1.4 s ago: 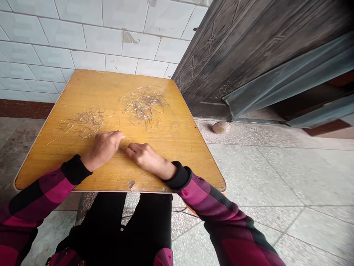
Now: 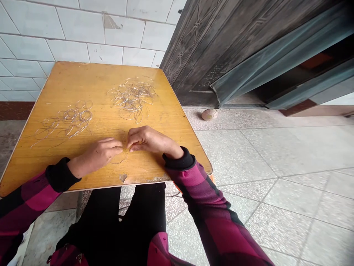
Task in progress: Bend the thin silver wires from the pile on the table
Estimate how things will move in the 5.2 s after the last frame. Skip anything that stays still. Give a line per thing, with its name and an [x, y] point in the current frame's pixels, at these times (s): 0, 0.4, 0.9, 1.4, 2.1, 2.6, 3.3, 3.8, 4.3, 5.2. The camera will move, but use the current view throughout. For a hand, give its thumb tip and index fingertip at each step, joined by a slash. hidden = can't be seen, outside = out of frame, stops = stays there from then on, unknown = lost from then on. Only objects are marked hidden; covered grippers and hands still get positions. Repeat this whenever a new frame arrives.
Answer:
thin silver wire: [125, 150] [122, 149] [122, 147] [120, 143] [111, 149] [109, 143] [111, 144] [114, 143] [116, 147] [114, 148]
left hand: [119, 151]/[124, 154] [121, 150]/[119, 156] [117, 158]/[113, 163] [114, 155]/[112, 161] [104, 146]/[102, 151] [106, 136]/[107, 141] [106, 135]/[108, 141] [107, 138]/[110, 145] [109, 141]/[110, 147] [110, 143]/[110, 149]
right hand: [129, 150]/[127, 150] [127, 155]/[128, 160] [127, 152]/[126, 154] [123, 147]/[123, 148] [114, 149]/[117, 149] [114, 152]/[111, 149] [113, 155]/[113, 152] [116, 161]/[115, 157] [117, 157]/[120, 158] [117, 158]/[115, 157]

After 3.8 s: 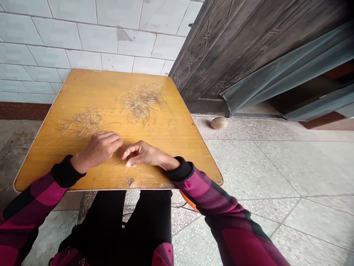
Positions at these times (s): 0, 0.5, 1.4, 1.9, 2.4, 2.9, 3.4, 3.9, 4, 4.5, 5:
thin silver wire: [123, 146] [124, 150] [122, 151] [125, 153] [126, 152] [127, 152] [127, 152] [124, 153] [124, 153] [123, 153] [123, 148]
left hand: [117, 141]/[118, 147] [118, 144]/[118, 150] [118, 146]/[118, 151] [121, 149]/[121, 156] [121, 148]/[121, 155] [121, 148]/[121, 155] [122, 147]/[121, 154] [120, 146]/[120, 153] [120, 146]/[120, 153] [120, 147]/[120, 154] [109, 130]/[113, 130]
right hand: [125, 164]/[124, 159] [126, 160]/[127, 161] [125, 161]/[123, 160] [126, 155]/[125, 159] [129, 154]/[128, 158] [130, 154]/[130, 159] [131, 155]/[130, 158] [128, 160]/[130, 162] [128, 160]/[130, 162] [124, 166]/[125, 162] [146, 129]/[148, 131]

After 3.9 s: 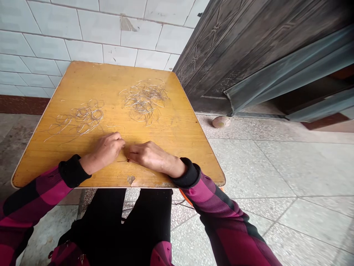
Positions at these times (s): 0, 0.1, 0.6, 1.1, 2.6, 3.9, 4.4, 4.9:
thin silver wire: [125, 151] [125, 151] [124, 150] [125, 145] [122, 140] [137, 108] hidden hidden
left hand: [121, 143]/[121, 150] [121, 143]/[120, 150] [121, 144]/[121, 152] [110, 127]/[114, 126] [61, 115]/[62, 108] [63, 98]/[66, 97] [91, 99]/[91, 99] [101, 74]/[99, 76]
right hand: [129, 158]/[131, 160] [129, 158]/[131, 160] [125, 163]/[126, 159] [149, 125]/[151, 128] [127, 158]/[130, 163] [139, 111]/[137, 112] [137, 120]/[134, 122] [138, 119]/[134, 119]

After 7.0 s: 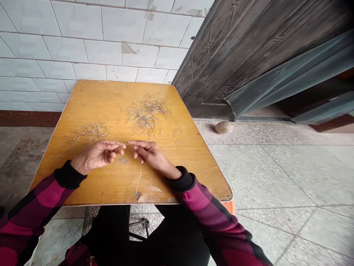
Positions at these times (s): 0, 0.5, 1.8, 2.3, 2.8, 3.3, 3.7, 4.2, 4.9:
thin silver wire: [134, 150] [126, 146] [117, 157] [118, 165] [119, 164] [118, 164] [118, 161] [125, 148] [124, 153]
left hand: [118, 149]/[123, 147] [115, 144]/[120, 141] [110, 147]/[115, 146] [116, 152]/[120, 154] [120, 152]/[123, 154] [121, 153]/[125, 155] [119, 143]/[122, 150] [120, 151]/[121, 152] [120, 161]/[114, 167]
right hand: [134, 148]/[126, 143] [127, 154]/[122, 142] [128, 171]/[115, 167] [129, 175]/[119, 175] [129, 175]/[118, 174] [127, 175]/[115, 174] [128, 173]/[116, 169] [131, 163]/[119, 159] [129, 165]/[125, 167]

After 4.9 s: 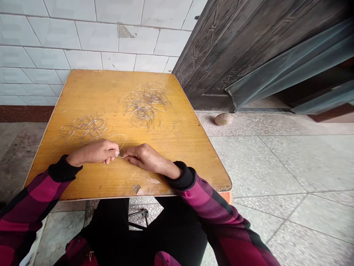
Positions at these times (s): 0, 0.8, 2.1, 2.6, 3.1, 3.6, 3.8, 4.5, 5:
thin silver wire: [122, 146] [117, 142] [113, 133] [116, 131] [112, 130] [115, 135] [118, 138] [118, 141] [118, 141]
left hand: [118, 154]/[112, 161] [115, 147]/[109, 153] [111, 137]/[108, 144] [114, 138]/[111, 146] [110, 135]/[110, 141] [112, 138]/[113, 142] [115, 138]/[116, 143] stops
right hand: [128, 158]/[124, 161] [129, 155]/[127, 157] [122, 150]/[120, 150] [126, 137]/[124, 149] [127, 142]/[126, 137] [129, 146]/[126, 146] [124, 149]/[128, 151] [123, 151]/[126, 150] [126, 151]/[126, 152]

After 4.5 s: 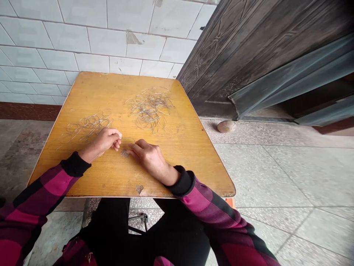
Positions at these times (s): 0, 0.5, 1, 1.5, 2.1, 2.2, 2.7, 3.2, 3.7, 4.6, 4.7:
thin silver wire: [123, 140] [123, 141] [124, 142] [125, 142] [131, 136] [135, 138] [137, 135] [134, 137] [135, 139] [133, 152] [133, 152]
left hand: [121, 136]/[120, 142] [121, 136]/[120, 141] [121, 136]/[121, 141] [122, 137]/[122, 143] [126, 144]/[125, 150] [129, 146]/[126, 153] [134, 155]/[133, 155] [135, 150]/[137, 153] [136, 153]/[138, 155] [135, 168]/[133, 175] [135, 169]/[133, 176]
right hand: [128, 151]/[130, 150] [131, 152]/[131, 153] [132, 151]/[131, 152] [132, 151]/[135, 155] [140, 137]/[140, 139] [138, 135]/[138, 139] [140, 127]/[137, 130] [135, 135]/[135, 135] [133, 140]/[136, 144] [133, 150]/[135, 152] [132, 148]/[135, 153]

